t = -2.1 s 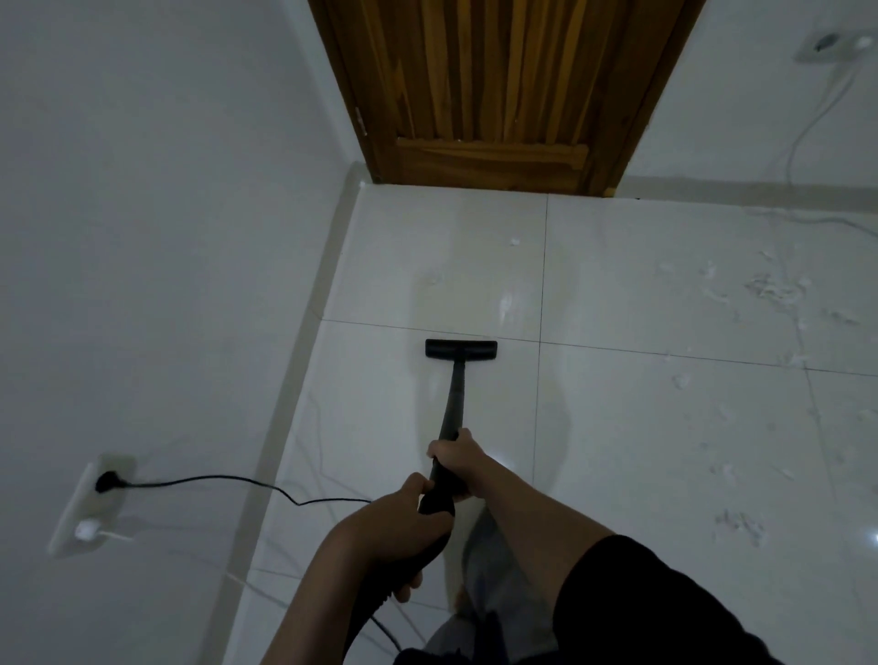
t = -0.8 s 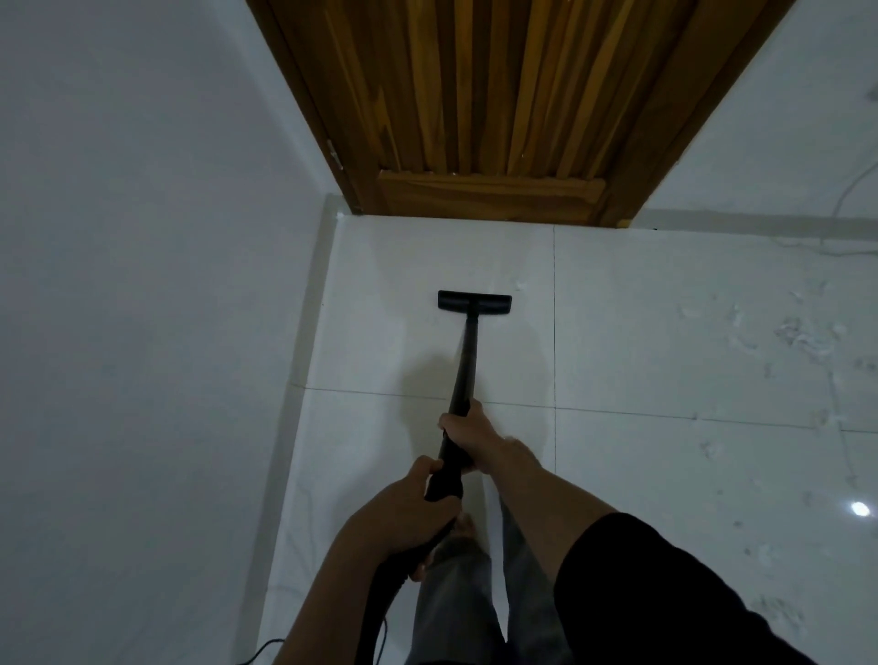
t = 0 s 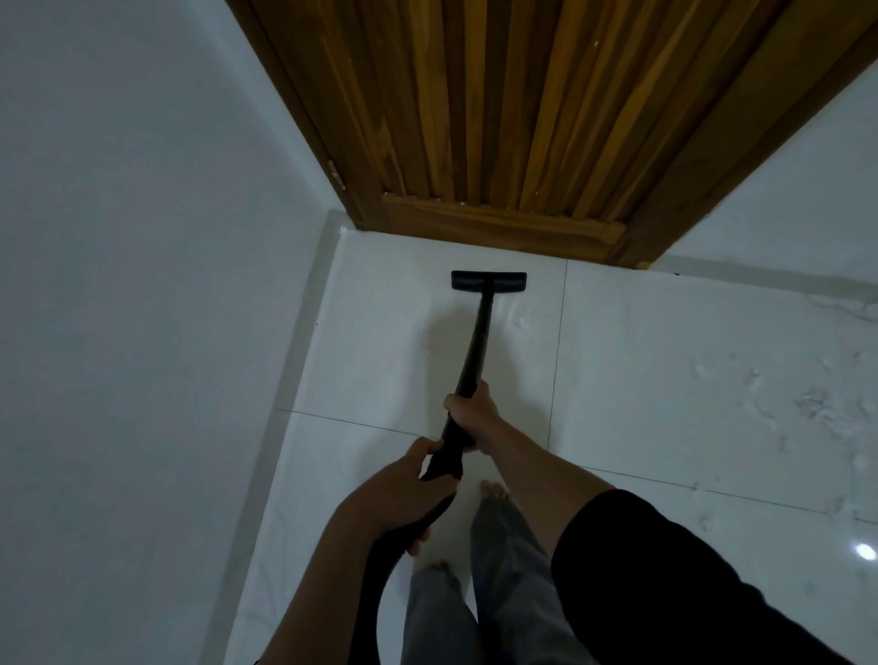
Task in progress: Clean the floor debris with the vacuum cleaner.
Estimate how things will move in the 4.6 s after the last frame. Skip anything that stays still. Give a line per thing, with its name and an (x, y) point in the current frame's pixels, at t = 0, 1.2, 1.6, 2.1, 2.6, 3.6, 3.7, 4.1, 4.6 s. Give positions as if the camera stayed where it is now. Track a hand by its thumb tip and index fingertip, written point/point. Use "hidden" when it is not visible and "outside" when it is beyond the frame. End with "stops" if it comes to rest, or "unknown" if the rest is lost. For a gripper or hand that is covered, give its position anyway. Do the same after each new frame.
black vacuum wand with floor nozzle and hose: (475, 359) (500, 349) (498, 375) (467, 479) (446, 580) outside outside outside outside
left hand: (456, 479)/(447, 446) (477, 454)/(471, 423) (469, 489)/(464, 456) (437, 612)/(431, 566) outside outside outside outside outside
right hand: (449, 404)/(470, 383) (472, 388)/(490, 372) (464, 414)/(484, 398) (441, 497)/(463, 474) (413, 591)/(437, 567) outside outside outside outside

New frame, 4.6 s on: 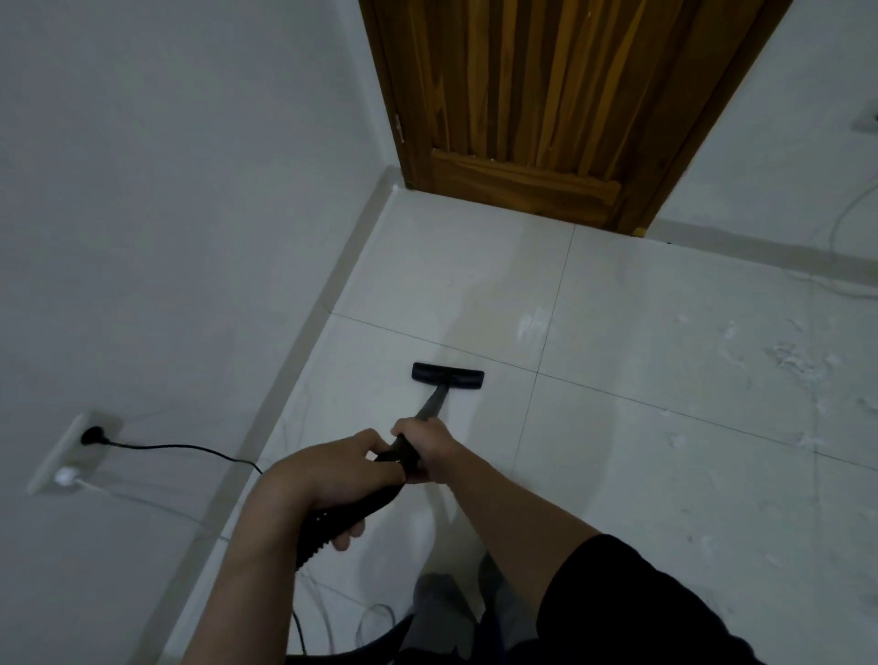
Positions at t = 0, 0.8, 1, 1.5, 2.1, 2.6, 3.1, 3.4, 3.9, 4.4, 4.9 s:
black vacuum wand with floor nozzle and hose: (429, 410) (359, 346) (365, 318) (393, 240) (409, 184) (426, 153) (437, 144) (435, 147) (399, 191) (378, 267) (378, 333)
left hand: (399, 472)/(396, 459) (315, 399)/(322, 387) (320, 367)/(326, 357) (350, 279)/(354, 274) (373, 211)/(377, 211) (391, 175)/(395, 175) (404, 161)/(406, 162) (398, 160)/(401, 162) (359, 202)/(363, 205) (328, 297)/(333, 293) (332, 381)/(337, 373)
right hand: (394, 434)/(404, 435) (338, 371)/(360, 370) (347, 347)/(367, 347) (372, 276)/(393, 276) (391, 221)/(409, 224) (408, 189)/(423, 192) (417, 178)/(435, 183) (411, 185)/(433, 188) (375, 222)/(397, 229) (349, 303)/(370, 306) (351, 367)/(372, 366)

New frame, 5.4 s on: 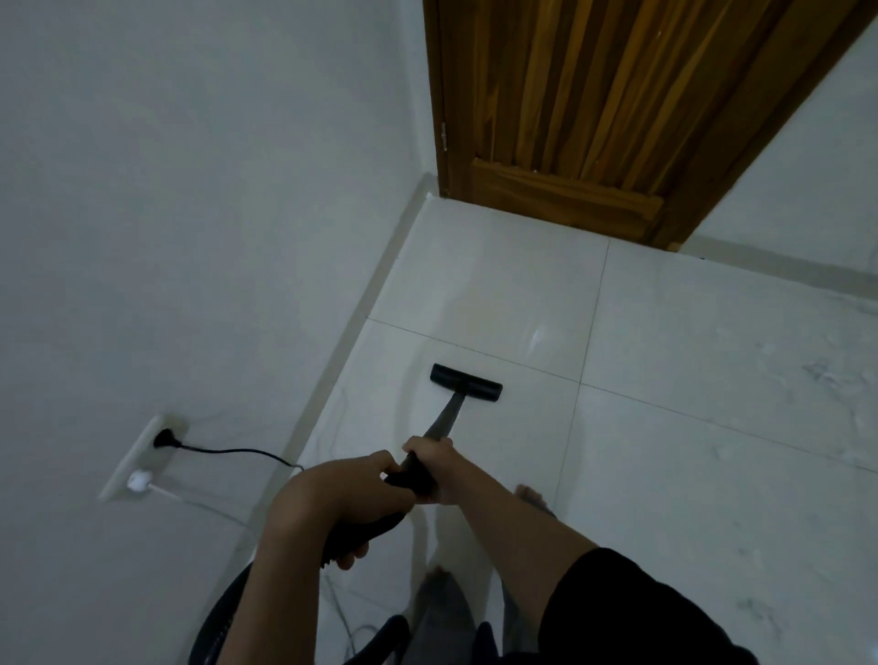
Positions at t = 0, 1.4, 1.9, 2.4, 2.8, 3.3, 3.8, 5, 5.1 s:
black vacuum wand with floor nozzle and hose: (442, 426) outside outside outside outside outside outside outside outside
left hand: (405, 498)/(403, 474) outside outside outside outside outside outside outside outside
right hand: (403, 451)/(421, 447) outside outside outside outside outside outside outside outside

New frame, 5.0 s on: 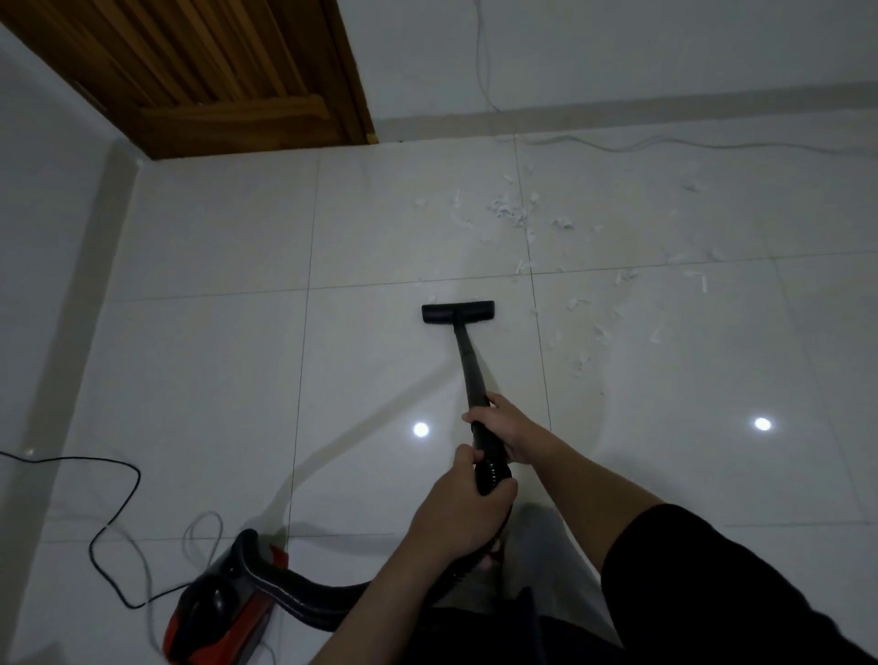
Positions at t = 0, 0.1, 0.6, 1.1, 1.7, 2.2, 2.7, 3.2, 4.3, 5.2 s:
black vacuum wand with floor nozzle and hose: (475, 383) (471, 365) (464, 276) (440, 243) (400, 204) (401, 137) (404, 87) (401, 61) (411, 106) (408, 247)
red and black vacuum canister: (219, 613) (223, 592) (261, 468) (241, 421) (224, 364) hidden hidden hidden hidden (228, 409)
left hand: (510, 475)/(493, 458) (504, 456)/(489, 440) (485, 333)/(471, 327) (446, 290)/(436, 287) (397, 241)/(390, 238) (391, 168)/(385, 167) (397, 104)/(392, 110) (390, 79)/(385, 84) (406, 115)/(402, 124) (407, 288)/(399, 293)
right hand: (461, 416)/(479, 396) (457, 402)/(476, 383) (447, 319)/(467, 308) (427, 287)/(450, 279) (390, 249)/(409, 248) (391, 186)/(408, 188) (395, 128)/(413, 133) (391, 100)/(414, 103) (398, 156)/(412, 158) (400, 295)/(411, 297)

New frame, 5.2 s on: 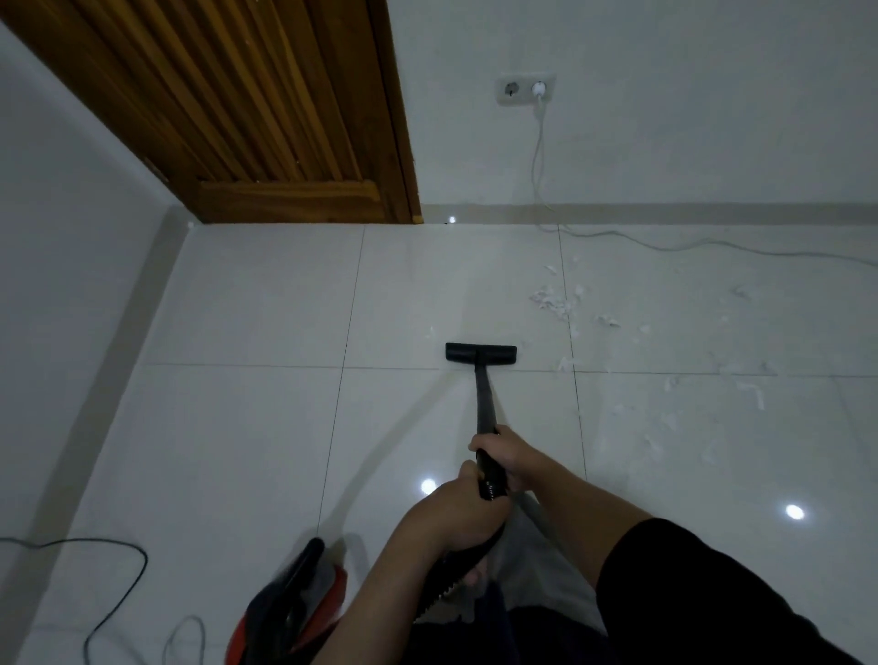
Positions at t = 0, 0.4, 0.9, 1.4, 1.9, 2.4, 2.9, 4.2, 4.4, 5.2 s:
black vacuum wand with floor nozzle and hose: (486, 410) (494, 512) (541, 660) outside outside outside outside outside (771, 615) (723, 423)
red and black vacuum canister: (284, 616) outside outside outside outside outside outside outside outside (439, 645)
left hand: (504, 501)/(485, 487) (525, 662)/(505, 628) outside outside outside outside outside outside outside (855, 523)/(792, 499)
right hand: (467, 448)/(475, 443) (475, 544)/(481, 534) outside outside outside outside outside outside (730, 645)/(717, 623) (696, 462)/(684, 446)

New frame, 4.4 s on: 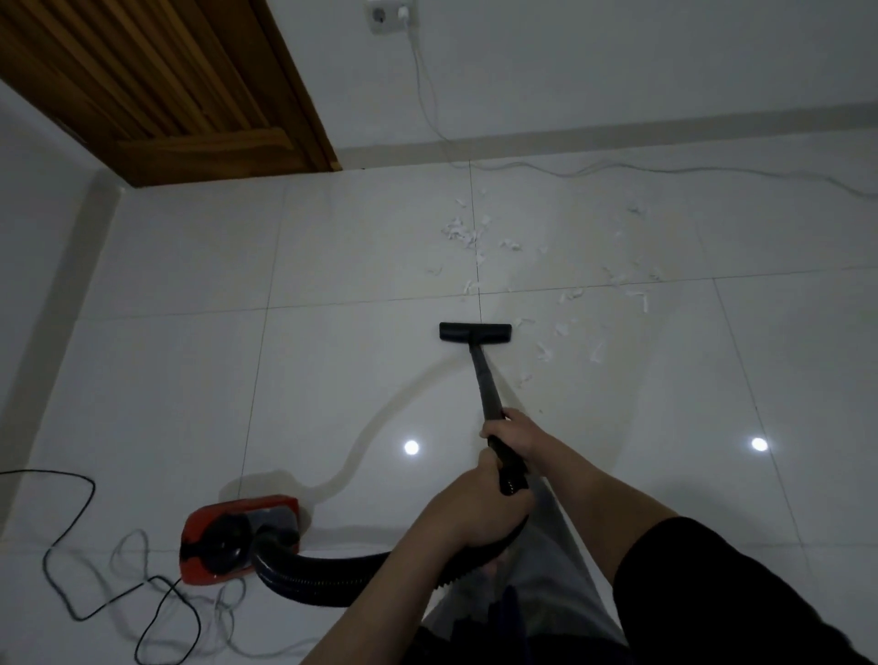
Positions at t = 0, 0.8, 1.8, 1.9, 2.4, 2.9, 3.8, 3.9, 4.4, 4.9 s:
black vacuum wand with floor nozzle and hose: (490, 395) (481, 263) (446, 160) (445, 149) (442, 118) (441, 108) (435, 101) (434, 101) (431, 118) (418, 178)
red and black vacuum canister: (239, 539) (258, 409) (288, 269) (288, 253) (290, 216) (267, 459) stops
left hand: (531, 489)/(507, 462) (516, 298)/(498, 300) (455, 179)/(445, 187) (454, 166)/(444, 172) (446, 130)/(436, 141) (445, 124)/(434, 129) (432, 110)/(424, 116) (430, 108)/(423, 115) (427, 122)/(419, 128) (417, 193)/(413, 201)
right hand: (482, 435)/(488, 429) (477, 307)/(483, 302) (437, 204)/(453, 205) (436, 192)/(450, 195) (431, 160)/(450, 161) (430, 151)/(450, 152) (422, 144)/(443, 146) (421, 145)/(443, 147) (420, 163)/(441, 164) (410, 221)/(421, 229)

